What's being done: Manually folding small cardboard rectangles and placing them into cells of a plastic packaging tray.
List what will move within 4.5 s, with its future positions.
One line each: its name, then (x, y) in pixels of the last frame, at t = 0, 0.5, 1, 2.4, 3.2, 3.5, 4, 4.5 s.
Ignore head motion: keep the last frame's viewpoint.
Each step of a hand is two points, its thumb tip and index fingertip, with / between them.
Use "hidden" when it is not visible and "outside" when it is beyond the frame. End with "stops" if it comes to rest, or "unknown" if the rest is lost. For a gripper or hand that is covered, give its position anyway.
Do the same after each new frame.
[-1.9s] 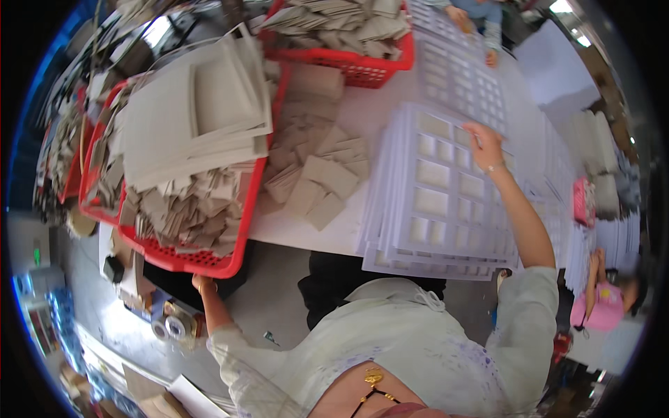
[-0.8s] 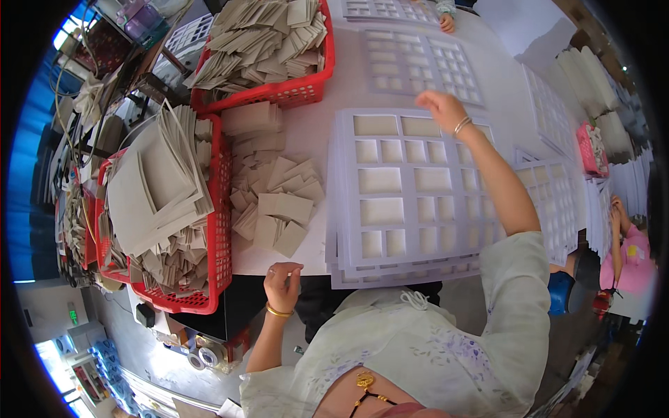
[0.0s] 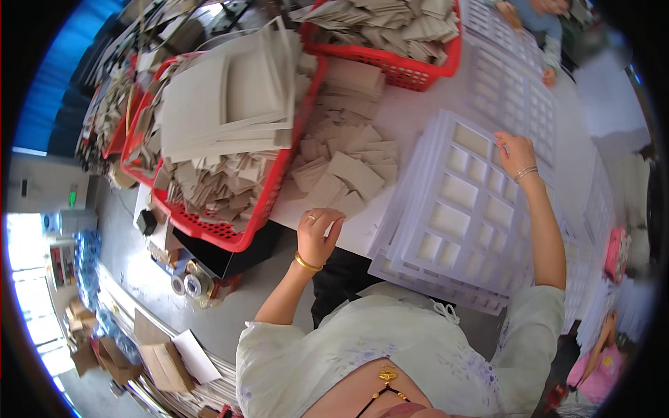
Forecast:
small grey cardboard piece: hidden hidden hidden (445, 142) (457, 160) stops
small grey cardboard piece: hidden hidden hidden (495, 174) (475, 172) stops
left hand: (340, 221)/(342, 217) (235, 176)/(234, 176) (255, 175)/(250, 174) (448, 144)/(448, 142) (409, 181)/(416, 177) (283, 185)/(287, 182) (242, 171)/(227, 158) (231, 167)/(226, 166)
right hand: (503, 150)/(495, 141) (301, 155)/(299, 154) (267, 170)/(267, 168) (499, 172)/(499, 164) (476, 167)/(474, 163) (478, 173)/(475, 173) (293, 180)/(285, 172) (248, 194)/(259, 177)

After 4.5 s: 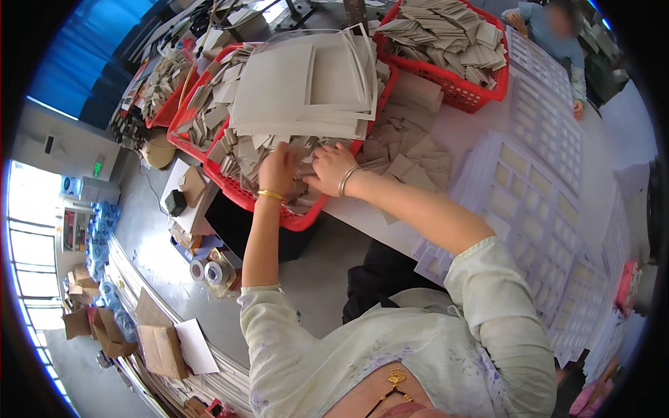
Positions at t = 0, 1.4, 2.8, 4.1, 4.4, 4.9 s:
small grey cardboard piece: hidden (562, 221) (539, 207) stops
left hand: (291, 153)/(285, 151) (518, 182)/(520, 181) (515, 202)/(522, 202) (395, 211)/(401, 205) (378, 207)/(381, 201) (393, 221)/(387, 199)
right hand: (307, 181)/(318, 167) (566, 217)/(565, 214) (538, 199)/(536, 196) (545, 220)/(539, 213) (544, 213)/(538, 207) (420, 177)/(413, 169)

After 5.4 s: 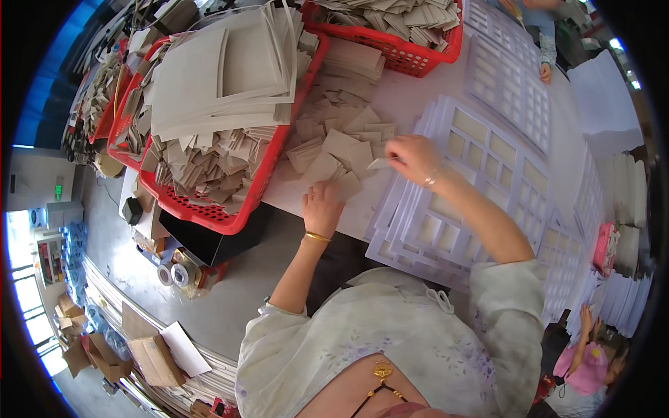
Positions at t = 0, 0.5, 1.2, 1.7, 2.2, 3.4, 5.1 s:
grey cardboard rectangle: (380, 163) (480, 169) (450, 174) (448, 172) (455, 176) stops
grey cardboard rectangle: (322, 170) (318, 168) (424, 185) (444, 205) (443, 204) hidden (436, 200)
left hand: (342, 204)/(336, 184) (342, 196)/(339, 176) (413, 184)/(412, 176) (446, 199)/(446, 194) (410, 213)/(423, 207) (330, 198)/(335, 192) (412, 217)/(414, 214)
right hand: (392, 160)/(392, 155) (490, 175)/(495, 161) (462, 182)/(464, 177) (458, 182)/(462, 178) (463, 215)/(461, 211) (332, 115)/(336, 111) (472, 216)/(470, 214)

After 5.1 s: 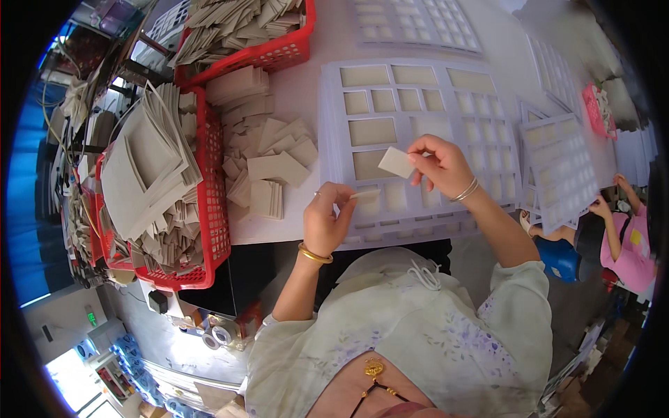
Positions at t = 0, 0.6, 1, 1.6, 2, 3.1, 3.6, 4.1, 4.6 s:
white plastic compartment tray: (423, 141) (423, 141) (423, 141) (423, 141) (423, 141) (436, 139) (547, 162) (562, 166) (562, 166)
small grey cardboard piece: (397, 162) (415, 172) (396, 196) (394, 197) (392, 196) (392, 200) (392, 200) hidden hidden
left hand: (347, 196)/(345, 193) (365, 192)/(369, 189) (358, 203)/(359, 200) (383, 221)/(388, 214) (385, 214)/(391, 209) (361, 228)/(335, 187) (362, 229)/(336, 187) (364, 223)/(342, 186) (349, 223)/(326, 194)
right hand: (408, 162)/(407, 161) (427, 176)/(425, 164) (410, 185)/(409, 183) (407, 192)/(401, 187) (414, 201)/(404, 192) (531, 188)/(528, 180) (596, 206)/(589, 202) (508, 90)/(506, 86) (265, 85)/(259, 68)

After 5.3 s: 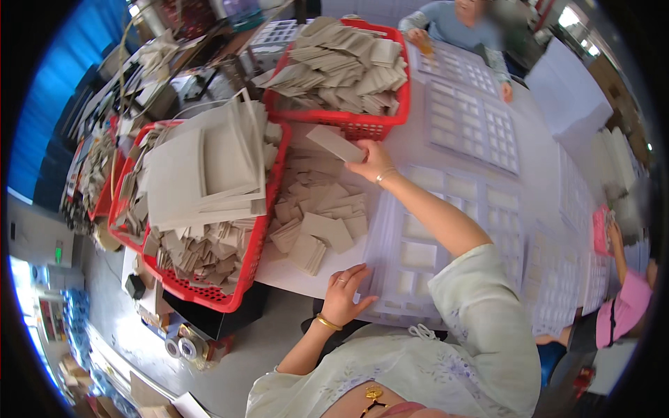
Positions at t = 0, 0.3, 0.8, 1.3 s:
long grey cardboard rectangle: (336, 144) (464, 165) (494, 191) (491, 193)
right hand: (349, 165)/(360, 143) (472, 189)/(478, 168) (511, 203)/(508, 182) (515, 191)/(511, 181)

